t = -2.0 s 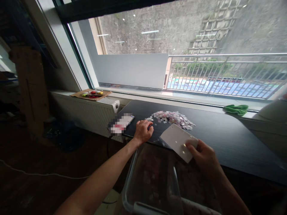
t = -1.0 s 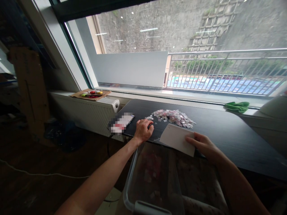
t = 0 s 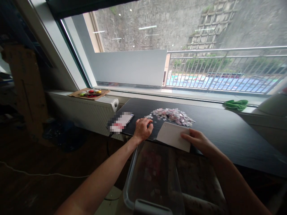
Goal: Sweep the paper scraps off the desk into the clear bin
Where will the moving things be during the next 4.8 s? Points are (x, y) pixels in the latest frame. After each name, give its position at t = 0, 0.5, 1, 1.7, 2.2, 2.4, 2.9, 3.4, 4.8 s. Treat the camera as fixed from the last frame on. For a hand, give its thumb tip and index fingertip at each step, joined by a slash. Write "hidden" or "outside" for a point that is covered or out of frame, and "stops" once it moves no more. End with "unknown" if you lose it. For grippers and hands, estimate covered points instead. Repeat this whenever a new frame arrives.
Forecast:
white plastic scraper card: (174, 136) (216, 127) (209, 127) (206, 129) (206, 129) (200, 129) (189, 127) (195, 129) (198, 131)
left hand: (151, 124)/(153, 123) (151, 124)/(153, 123) (151, 124)/(152, 123) (152, 124)/(152, 123) (152, 124)/(152, 123) (151, 124)/(152, 123) (151, 124)/(152, 123) (151, 124)/(153, 123) (169, 139)/(172, 135)
right hand: (179, 135)/(180, 135) (226, 126)/(222, 128) (218, 125)/(214, 128) (216, 126)/(213, 130) (215, 128)/(213, 131) (210, 128)/(208, 131) (199, 125)/(197, 128) (202, 127)/(201, 129) (205, 131)/(203, 132)

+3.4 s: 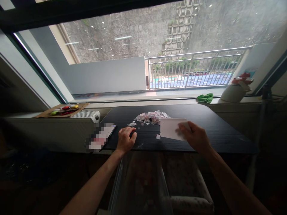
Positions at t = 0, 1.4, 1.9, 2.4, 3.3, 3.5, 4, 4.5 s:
white plastic scraper card: (173, 129) (176, 130) (176, 129) (184, 129) (172, 128) (173, 128) (185, 130) (183, 134)
left hand: (134, 132)/(136, 131) (153, 143)/(156, 139) (154, 144)/(156, 138) (157, 144)/(160, 139) (143, 138)/(145, 135) stops
right hand: (178, 126)/(178, 128) (181, 129)/(180, 130) (182, 128)/(180, 128) (189, 128)/(189, 129) (177, 127)/(178, 129) (178, 126)/(179, 128) (192, 126)/(190, 125) (185, 131)/(184, 130)

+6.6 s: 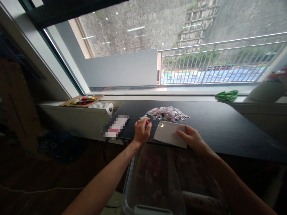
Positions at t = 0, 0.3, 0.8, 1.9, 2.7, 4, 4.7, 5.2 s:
white plastic scraper card: (170, 134) (169, 136) (200, 123) (200, 126) (193, 127) (179, 122) (195, 130) (197, 134)
right hand: (176, 130)/(177, 131) (173, 133)/(175, 133) (207, 121)/(209, 122) (208, 122)/(209, 125) (199, 124)/(200, 124) (184, 120)/(184, 117) (198, 129)/(197, 126) (200, 130)/(198, 129)

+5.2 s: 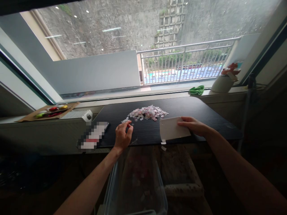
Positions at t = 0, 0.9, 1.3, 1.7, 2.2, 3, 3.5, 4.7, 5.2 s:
white plastic scraper card: (174, 128) (177, 128) (176, 130) (176, 129) (177, 130) (177, 131) (174, 137) (181, 134) (183, 113)
left hand: (131, 126)/(132, 123) (131, 126)/(132, 123) (131, 126)/(132, 123) (131, 126)/(132, 123) (131, 126)/(132, 123) (131, 126)/(132, 123) (131, 126)/(133, 124) (133, 127)/(134, 128) (142, 133)/(143, 132)
right hand: (176, 125)/(175, 123) (179, 123)/(178, 121) (179, 125)/(178, 124) (180, 124)/(180, 122) (181, 124)/(180, 123) (181, 125)/(181, 124) (179, 133)/(180, 134) (186, 133)/(183, 132) (189, 111)/(189, 111)

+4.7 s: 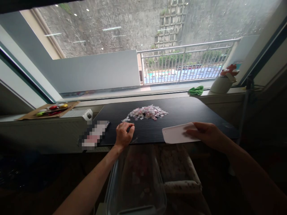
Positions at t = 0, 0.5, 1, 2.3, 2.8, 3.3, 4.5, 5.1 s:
white plastic scraper card: (180, 134) (183, 113) (164, 114) (167, 123) (162, 122) (155, 128) (164, 128) (170, 124)
left hand: (133, 126)/(134, 127) (142, 133)/(143, 131) (142, 133)/(143, 132) (139, 130)/(142, 130) (138, 129)/(141, 130) (128, 124)/(131, 124) (129, 131)/(131, 130) (132, 134)/(135, 131)
right hand: (185, 132)/(183, 131) (188, 111)/(189, 111) (170, 114)/(167, 111) (172, 122)/(170, 119) (167, 120)/(166, 119) (159, 125)/(160, 125) (169, 125)/(169, 126) (175, 122)/(175, 122)

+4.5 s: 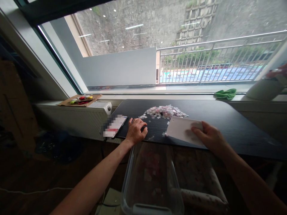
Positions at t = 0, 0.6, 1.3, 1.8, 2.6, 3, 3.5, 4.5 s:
white plastic scraper card: (184, 130) (193, 128) (182, 134) (179, 139) (174, 132) (173, 132) (172, 132) (171, 119)
left hand: (146, 128)/(147, 127) (149, 131)/(152, 129) (158, 143)/(159, 141) (157, 144)/(156, 144) (151, 141)/(151, 139) (151, 141)/(152, 140) (150, 141)/(152, 140) (142, 141)/(143, 137)
right hand: (191, 128)/(191, 129) (200, 126)/(199, 126) (189, 131)/(188, 131) (186, 136)/(185, 137) (179, 130)/(181, 130) (177, 130)/(178, 129) (177, 130)/(178, 128) (177, 118)/(178, 117)

